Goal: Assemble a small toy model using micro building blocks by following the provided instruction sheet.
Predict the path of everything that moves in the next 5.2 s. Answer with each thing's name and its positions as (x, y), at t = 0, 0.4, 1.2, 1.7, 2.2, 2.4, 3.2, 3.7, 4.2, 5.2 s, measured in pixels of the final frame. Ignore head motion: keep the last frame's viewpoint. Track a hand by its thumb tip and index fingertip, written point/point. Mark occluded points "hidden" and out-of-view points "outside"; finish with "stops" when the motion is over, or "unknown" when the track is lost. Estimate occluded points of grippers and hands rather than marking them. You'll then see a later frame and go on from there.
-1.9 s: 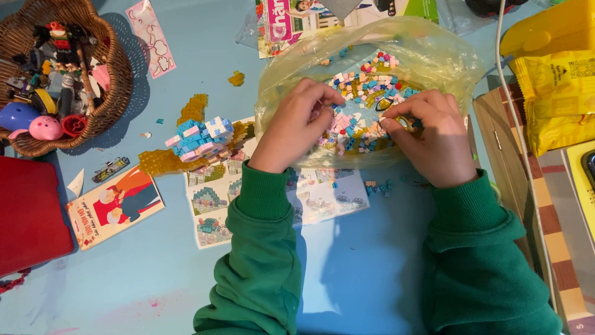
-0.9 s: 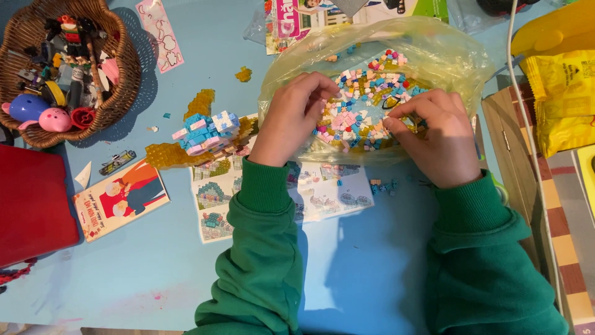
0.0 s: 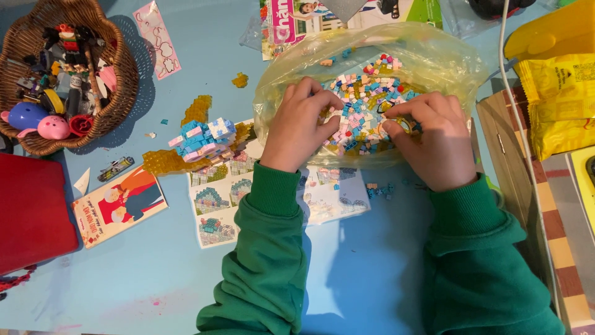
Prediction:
translucent yellow plastic bag of micro blocks: (370, 93) (370, 93) (370, 93) (370, 93) (362, 83) (361, 79) (357, 87) (349, 78) stops
tiny white micro block: (383, 116) (374, 116) (392, 105) hidden hidden hidden (347, 157) (377, 135) (372, 136) (292, 190)
small white micro block: hidden (348, 112) (361, 122) hidden hidden hidden hidden hidden hidden (250, 183)
left hand: (335, 121)/(338, 111) (346, 115)/(348, 113) (359, 125)/(365, 118) (342, 129)/(342, 118) (337, 164)/(341, 148) (329, 169)/(334, 144) (317, 178)/(322, 160) (279, 167)/(286, 149) (186, 183)/(188, 169) (241, 195)/(247, 177)
right hand: (387, 123)/(389, 114) (379, 121)/(375, 110) (395, 106)/(399, 104) (372, 154)/(382, 150) (368, 161)/(366, 152) (359, 159)/(357, 152) (352, 162)/(350, 155) (382, 141)/(382, 130) (379, 142)/(385, 134) (295, 192)/(296, 184)

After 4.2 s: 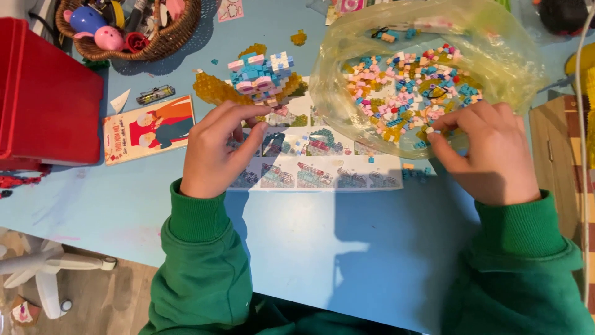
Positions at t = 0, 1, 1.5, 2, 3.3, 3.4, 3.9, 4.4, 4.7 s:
tiny white micro block: (430, 130) (344, 160) (347, 170) (347, 172) (346, 163) (345, 161) (347, 158) (358, 151) (367, 144)
left hand: (262, 123)/(267, 111) (296, 154)/(306, 138) (299, 154)/(306, 141) (299, 154)/(306, 141) (329, 188)/(323, 151) (330, 189)/(325, 152) (337, 193)/(327, 153) (339, 193)/(329, 161) (340, 175)/(329, 160)
right hand: (435, 137)/(441, 131) (346, 164)/(351, 156) (357, 173)/(352, 163) (353, 176)/(353, 167) (350, 169)/(350, 158) (351, 168)/(351, 156) (352, 164)/(352, 153) (361, 159)/(362, 145) (371, 153)/(377, 138)

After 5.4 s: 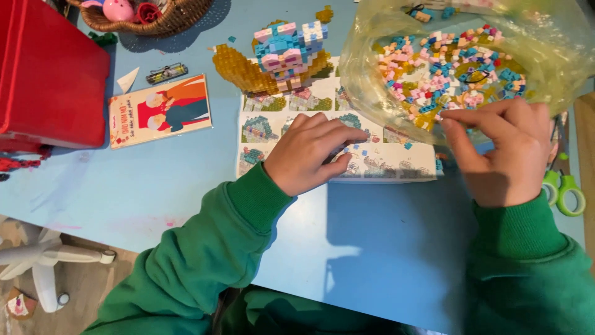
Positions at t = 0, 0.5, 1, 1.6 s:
tiny white micro block: (439, 117) (418, 146) hidden hidden
right hand: (448, 122)/(453, 112) (426, 147)/(430, 141) (454, 117)/(447, 105) (472, 112)/(457, 108)

